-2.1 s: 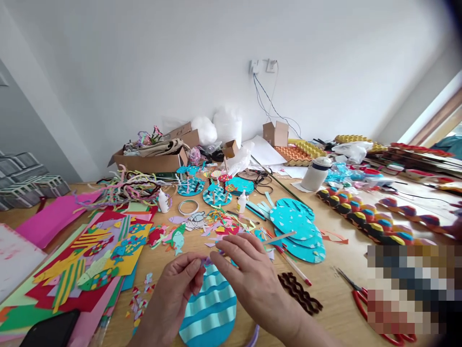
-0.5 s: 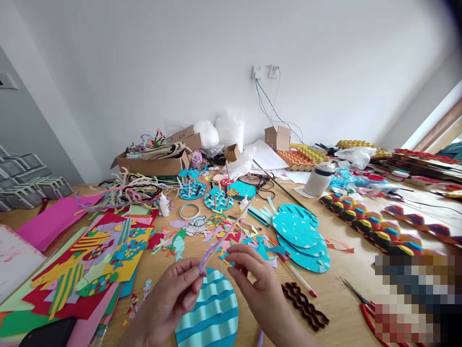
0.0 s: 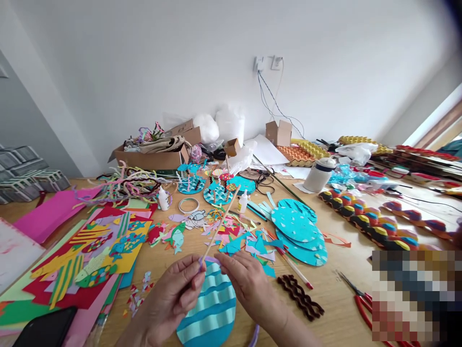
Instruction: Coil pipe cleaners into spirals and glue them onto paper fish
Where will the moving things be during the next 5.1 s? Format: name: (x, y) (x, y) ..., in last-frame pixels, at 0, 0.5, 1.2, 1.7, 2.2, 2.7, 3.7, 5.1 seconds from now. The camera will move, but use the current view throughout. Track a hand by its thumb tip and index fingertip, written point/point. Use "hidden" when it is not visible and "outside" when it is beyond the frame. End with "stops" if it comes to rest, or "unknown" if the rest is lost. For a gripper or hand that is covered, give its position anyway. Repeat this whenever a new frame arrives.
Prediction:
purple pipe cleaner: (206, 260) (219, 274) (213, 283) (220, 268) (206, 260) (208, 269) (223, 275) (211, 269)
long wooden stick: (220, 224) (258, 251) (254, 237) (256, 246) (222, 234) (232, 239) (265, 252) (231, 235)
left hand: (204, 263)/(205, 270) (215, 283)/(215, 299) (213, 274)/(209, 288) (218, 280)/(218, 289) (206, 278)/(211, 284) (208, 273)/(207, 286) (217, 283)/(224, 285) (210, 270)/(213, 281)
right hand: (223, 266)/(215, 262) (230, 266)/(235, 277) (215, 280)/(213, 283) (222, 256)/(225, 266) (226, 258)/(221, 246) (212, 266)/(217, 280) (229, 265)/(230, 270) (218, 260)/(216, 264)

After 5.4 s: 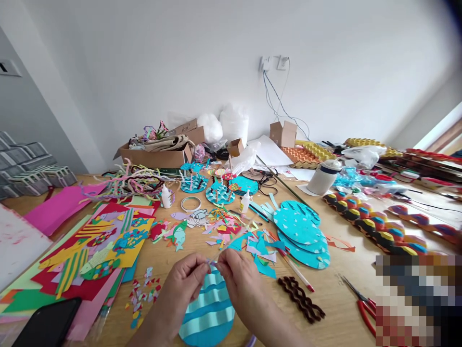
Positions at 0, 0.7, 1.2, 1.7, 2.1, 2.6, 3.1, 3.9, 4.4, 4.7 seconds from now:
purple pipe cleaner: (212, 264) (214, 265) (224, 268) (216, 269) (212, 267) (215, 267) (216, 278) (214, 266) (198, 253) (188, 250)
long wooden stick: (232, 241) (249, 234) (244, 234) (237, 235) (246, 243) (245, 247) (245, 239) (230, 256) (219, 267) (219, 268)
left hand: (211, 264)/(208, 278) (214, 266)/(209, 280) (221, 270)/(223, 281) (213, 271)/(217, 282) (216, 273)/(213, 284) (214, 274)/(212, 278) (215, 275)/(214, 290) (217, 270)/(210, 286) (211, 257)/(211, 251) (210, 256)/(205, 259)
right hand: (219, 260)/(220, 273) (222, 269)/(219, 270) (228, 256)/(228, 264) (222, 271)/(220, 257) (212, 264)/(219, 274) (214, 271)/(219, 284) (218, 274)/(224, 282) (219, 271)/(220, 272) (223, 266)/(219, 273) (227, 275)/(225, 285)

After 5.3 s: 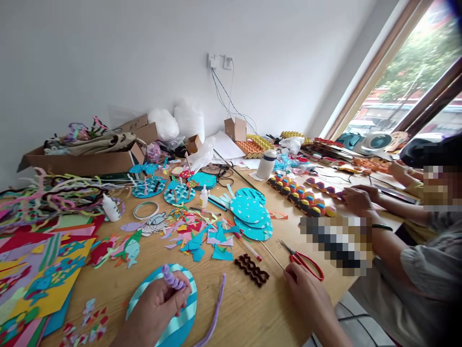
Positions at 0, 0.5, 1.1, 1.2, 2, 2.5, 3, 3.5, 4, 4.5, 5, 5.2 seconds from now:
purple pipe cleaner: (173, 280) (185, 275) (179, 261) (178, 261) (169, 260) (151, 272) (152, 268) (173, 281) (249, 266) (242, 270) stops
purple pipe cleaner: (216, 315) (216, 315) (216, 315) (216, 315) (216, 315) (216, 315) (216, 315) (216, 315) (216, 315) (216, 315) (217, 301) (185, 264)
long wooden stick: (283, 270) (273, 280) stops
left hand: (197, 286)/(187, 296) (196, 289)/(194, 299) (182, 273)/(187, 280) (182, 271)/(183, 284) (163, 265)/(168, 255) (158, 252)/(155, 262) (149, 244)/(154, 249) (167, 259)/(166, 264) (171, 278)/(171, 277) (165, 282)/(167, 282) (151, 285)/(154, 286) (164, 287)/(167, 270)
right hand: (286, 270)/(286, 278) (203, 286)/(198, 280) (182, 259)/(187, 264) (179, 261)/(184, 265) (166, 263)/(174, 269) (161, 275)/(171, 276) (168, 273)/(177, 279) (184, 286)/(190, 293) (256, 270)/(255, 275) (237, 289)/(227, 290) (232, 291)/(235, 304) (204, 283)/(205, 293)

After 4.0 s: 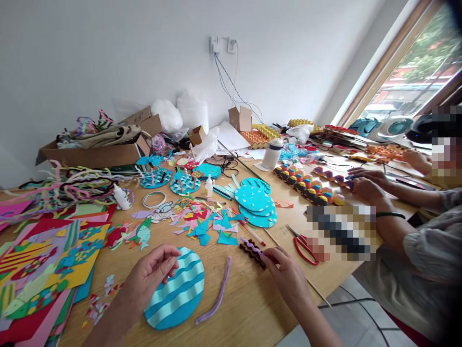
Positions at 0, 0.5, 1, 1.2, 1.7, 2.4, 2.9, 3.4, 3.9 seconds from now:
purple pipe cleaner: (219, 298) (219, 298) (223, 277) (193, 244) (153, 243) (144, 220) (142, 212) (137, 220) (143, 236)
left hand: (180, 257)/(180, 257) (175, 260)/(177, 261) (162, 263)/(165, 264) (174, 264)/(176, 250) (150, 233)/(153, 237) (127, 218)/(135, 218) (105, 219)/(108, 221) (99, 218)/(104, 218) (113, 226)/(111, 223)
right hand: (261, 254)/(260, 258) (242, 269)/(233, 270) (237, 270)/(239, 282) (210, 261)/(211, 270) (177, 262)/(184, 270) (181, 215)/(182, 216) (180, 203)/(182, 202) (176, 219)/(180, 220) (178, 243)/(176, 246)

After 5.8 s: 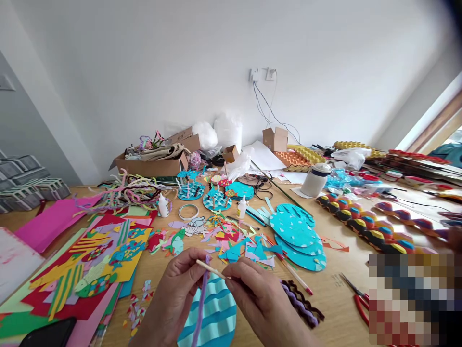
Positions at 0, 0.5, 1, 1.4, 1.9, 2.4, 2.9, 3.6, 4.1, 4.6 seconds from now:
purple pipe cleaner: (201, 304) (198, 304) (196, 306) (165, 326) (200, 261) (219, 236) (203, 240) (208, 312) (201, 310) (195, 316)
long wooden stick: (220, 275) (218, 268) (213, 266) (268, 307) (271, 306) (279, 304) (273, 304) (232, 264) (230, 265) (247, 267)
left hand: (210, 261)/(207, 256) (207, 264)/(204, 257) (200, 261)/(201, 265) (205, 260)/(205, 270) (208, 264)/(210, 274) (213, 276)/(218, 287) (198, 263)/(196, 264) (194, 263)/(195, 272) (192, 262)/(193, 270) (198, 259)/(196, 269)
right hand: (228, 280)/(222, 287) (229, 271)/(221, 279) (224, 270)/(214, 277) (202, 283)/(194, 284) (216, 277)/(209, 286) (218, 262)/(223, 276) (226, 273)/(219, 267) (194, 270)/(199, 284) (196, 277)/(199, 292) (199, 282)/(191, 283)

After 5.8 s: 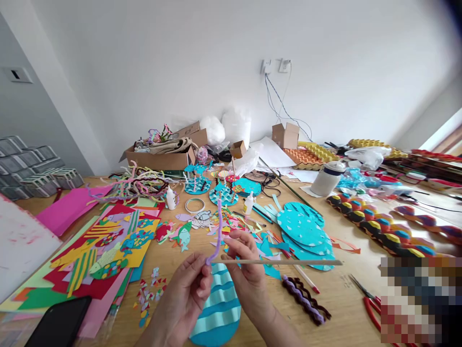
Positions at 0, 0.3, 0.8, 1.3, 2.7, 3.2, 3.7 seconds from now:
purple pipe cleaner: (219, 236) (208, 256) (207, 261) (221, 279) (202, 260) (203, 255) (207, 259)
long wooden stick: (274, 261) (264, 251) (228, 246) (276, 320) (249, 276) (241, 260) (276, 268)
left hand: (209, 261)/(204, 263) (208, 255)/(203, 260) (200, 254)/(203, 259) (208, 267)/(208, 283) (197, 250)/(193, 257) (196, 252)/(192, 255) (200, 252)/(198, 261)
right hand: (227, 254)/(225, 242) (215, 258)/(209, 262) (215, 276)/(211, 285) (230, 267)/(237, 279) (214, 271)/(210, 278) (215, 274)/(212, 275) (220, 272)/(215, 273)

